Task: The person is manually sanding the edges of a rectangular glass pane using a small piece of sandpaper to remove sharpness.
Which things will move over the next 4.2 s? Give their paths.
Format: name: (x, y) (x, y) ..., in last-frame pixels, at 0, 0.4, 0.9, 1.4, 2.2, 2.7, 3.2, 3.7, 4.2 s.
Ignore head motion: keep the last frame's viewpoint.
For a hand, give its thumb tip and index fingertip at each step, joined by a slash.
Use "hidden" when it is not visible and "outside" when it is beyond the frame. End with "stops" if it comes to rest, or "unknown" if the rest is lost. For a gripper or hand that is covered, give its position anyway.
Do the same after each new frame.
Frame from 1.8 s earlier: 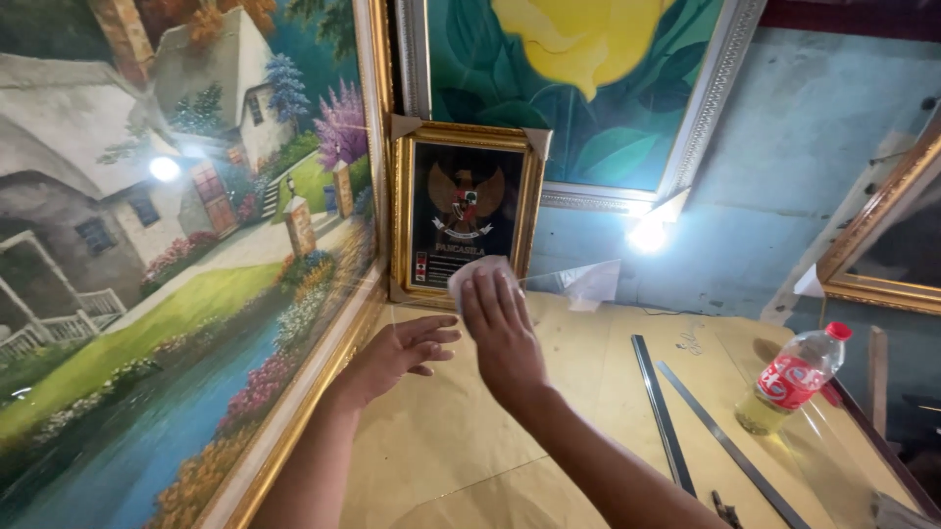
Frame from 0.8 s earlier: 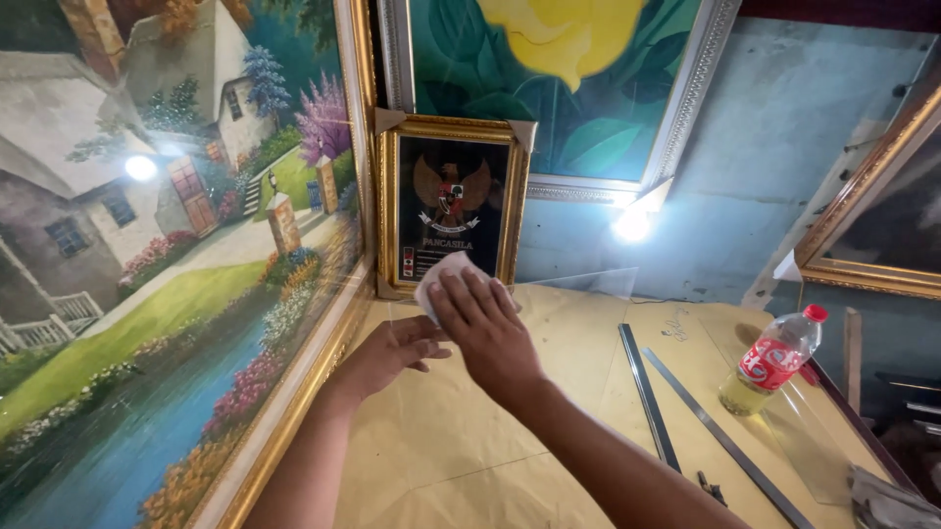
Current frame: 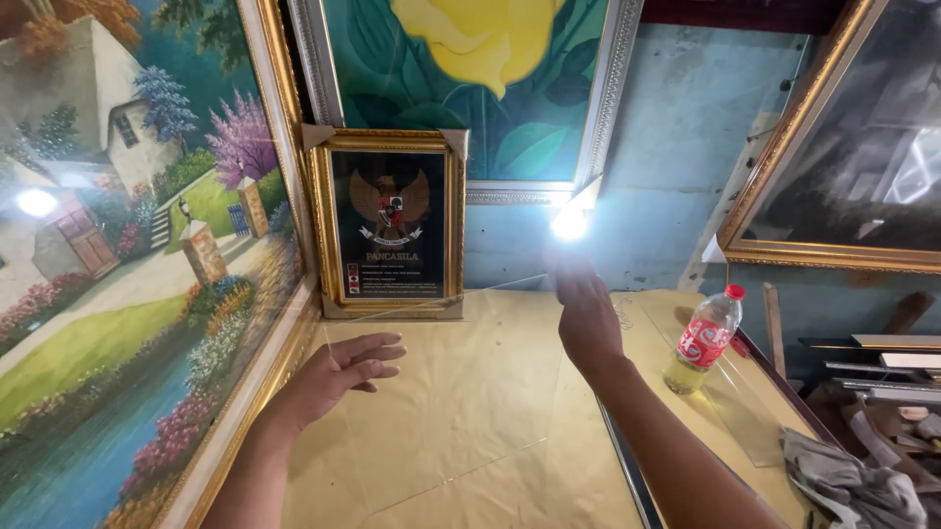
small pale sandpaper piece: (563, 262) (545, 263) (340, 304) (577, 270) (351, 297) (396, 290) (359, 298) (370, 294) (441, 277)
right hand: (581, 299)/(563, 299) (562, 300)/(535, 262) (334, 362)/(314, 323) (594, 303)/(572, 288) (367, 344)/(327, 314) (416, 332)/(375, 309) (387, 340)/(340, 320) (397, 332)/(352, 309) (472, 329)/(423, 287)

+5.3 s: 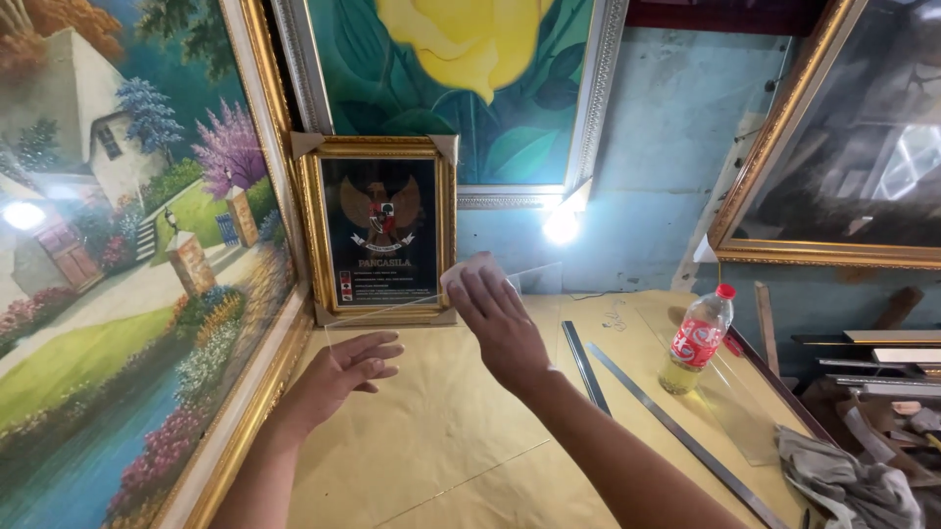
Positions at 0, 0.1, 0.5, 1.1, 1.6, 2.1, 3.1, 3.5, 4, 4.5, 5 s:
clear rectangular glass pane: (448, 385) (451, 386) (451, 388) (449, 394) (448, 396) (453, 396) (468, 390) (457, 394) (445, 402) (456, 396) (468, 385)
small pale sandpaper piece: (468, 276) (502, 268) (556, 266) (333, 311) (365, 305) (357, 305) (614, 259) (419, 290) (430, 294) (380, 299) (496, 273)
right hand: (494, 323)/(451, 284) (525, 303)/(481, 263) (561, 296)/(544, 282) (338, 368)/(304, 339) (379, 355)/(337, 324) (372, 354)/(326, 328) (619, 309)/(599, 261) (437, 334)/(397, 301) (444, 334)/(404, 307) (394, 340)/(360, 317) (516, 309)/(476, 279)

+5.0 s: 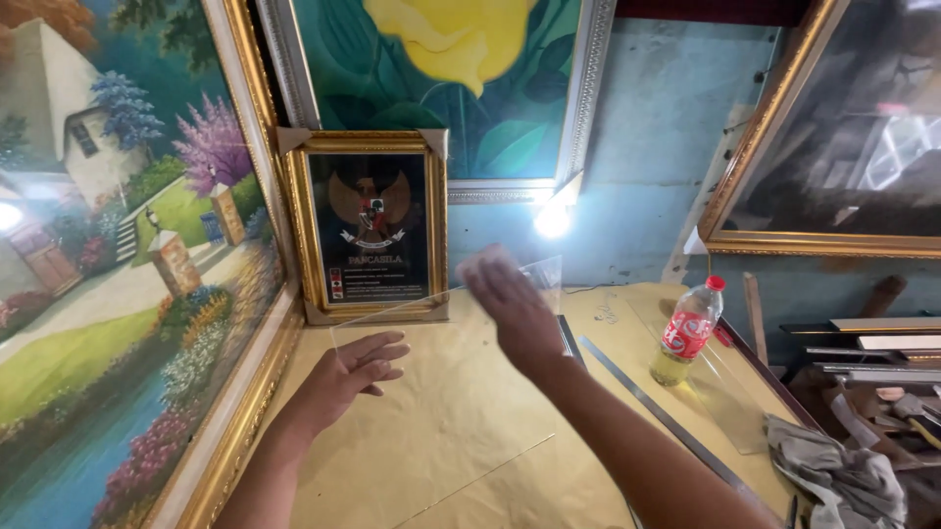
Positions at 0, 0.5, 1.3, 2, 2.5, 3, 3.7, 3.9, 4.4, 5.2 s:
clear rectangular glass pane: (459, 382) (454, 380) (450, 394) (465, 382) (460, 385) (458, 392) (465, 386) (462, 390) (474, 391) (493, 386)
small pale sandpaper piece: (485, 269) (584, 241) (393, 289) (558, 261) (483, 266) (343, 305) (593, 249) (528, 265) (399, 298) (620, 265)
left hand: (388, 364)/(399, 334) (384, 355)/(394, 326) (387, 366)/(396, 334) (395, 361)/(402, 328) (396, 361)/(403, 328) (397, 361)/(404, 334) (395, 364)/(406, 328) (397, 364)/(409, 330) (416, 361)/(422, 337) (429, 365)/(437, 332)
right hand: (506, 305)/(465, 276) (609, 296)/(577, 253) (410, 325)/(376, 296) (562, 277)/(549, 274) (502, 298)/(465, 269) (351, 355)/(315, 325) (606, 293)/(585, 252) (541, 297)/(514, 269) (429, 341)/(377, 320) (639, 297)/(623, 263)

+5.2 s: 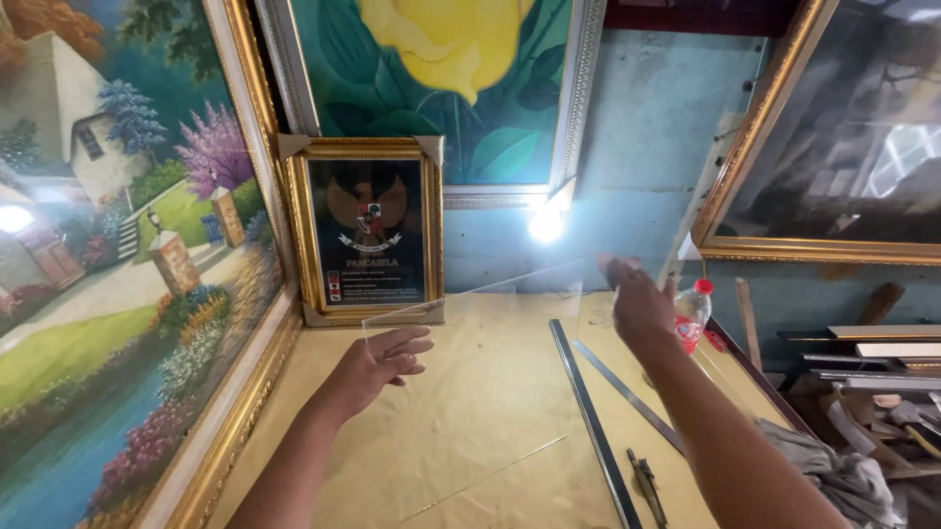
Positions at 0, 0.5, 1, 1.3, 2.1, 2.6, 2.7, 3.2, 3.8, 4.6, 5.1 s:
clear rectangular glass pane: (478, 382) (480, 379) (493, 379) (503, 386) (508, 350) (469, 360) (455, 373) (404, 404) (399, 411) (401, 413) (406, 405)
small pale sandpaper piece: (609, 267) (512, 269) (525, 272) (547, 274) (645, 285) (520, 266) (492, 275) (383, 323) (336, 344) (404, 315) (370, 328)
left hand: (415, 360)/(425, 329) (416, 367)/(426, 332) (480, 279)/(450, 232) (493, 335)/(484, 313) (532, 240)/(536, 244) (403, 324)/(411, 312) (385, 339)/(395, 323) (346, 390)/(355, 378) (343, 411)/(358, 399) (350, 407)/(364, 380) (355, 403)/(368, 378)
right hand: (628, 299)/(612, 266) (547, 304)/(502, 270) (553, 307)/(514, 281) (583, 317)/(539, 279) (650, 324)/(646, 264) (535, 327)/(513, 260) (511, 329)/(481, 270) (413, 370)/(362, 336) (367, 396)/(311, 364) (423, 374)/(383, 319) (397, 389)/(340, 343)

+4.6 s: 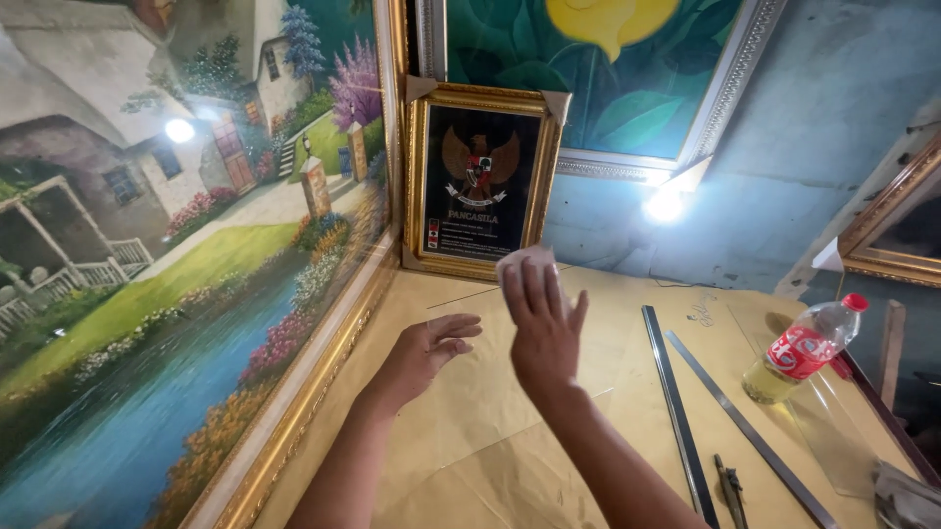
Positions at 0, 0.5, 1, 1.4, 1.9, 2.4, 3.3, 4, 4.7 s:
clear rectangular glass pane: (512, 360) (516, 353) (518, 355) (515, 359) (520, 354) stops
small pale sandpaper piece: (525, 267) (490, 274) (462, 277) (567, 259) (590, 253) (640, 241) (644, 240) (533, 266) (464, 280)
right hand: (532, 328)/(505, 268) (506, 337)/(462, 283) (482, 334)/(435, 291) (581, 320)/(548, 263) (615, 305)/(572, 246) (661, 306)/(635, 234) (662, 297)/(638, 232) (553, 317)/(523, 268) (486, 325)/(437, 297)

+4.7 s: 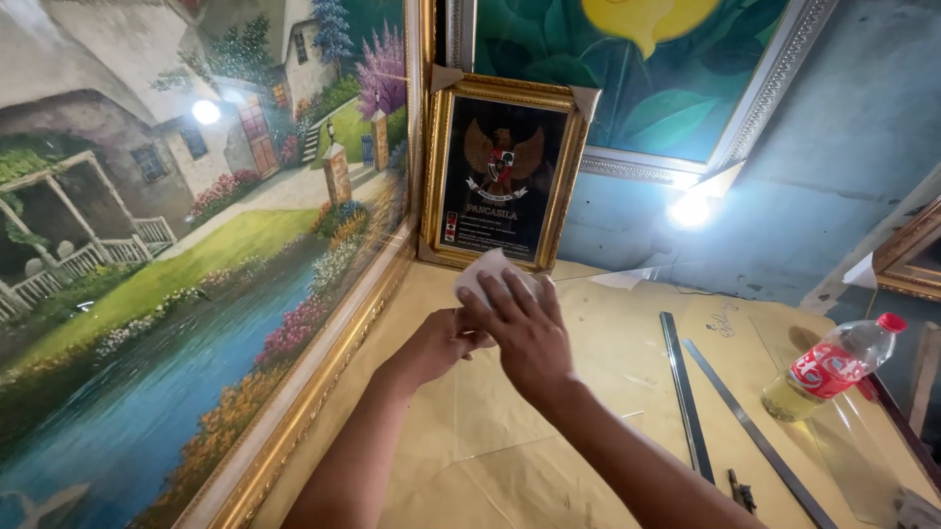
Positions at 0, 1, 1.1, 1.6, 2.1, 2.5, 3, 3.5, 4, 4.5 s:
clear rectangular glass pane: (544, 360) (561, 359) (562, 353) (565, 353) (560, 360) (558, 357) (554, 358) (564, 353) (563, 360) (574, 364)
small pale sandpaper piece: (485, 276) (475, 275) (513, 272) (564, 265) (636, 259) (689, 258) (697, 258) (581, 258) (494, 270) (460, 278)
left hand: (486, 339)/(497, 328) (492, 337)/(498, 316) (495, 334)/(500, 311) (496, 335)/(509, 310) (492, 323)/(505, 307) (493, 324)/(510, 308) (492, 326)/(506, 309) (489, 330)/(505, 310) (486, 337)/(500, 323) (498, 337)/(507, 331)
right hand: (505, 323)/(457, 292) (496, 331)/(450, 294) (539, 327)/(488, 288) (590, 321)/(546, 269) (664, 313)/(628, 255) (710, 321)/(689, 248) (711, 310)/(683, 276) (597, 315)/(571, 256) (514, 325)/(465, 286) (481, 331)/(436, 301)

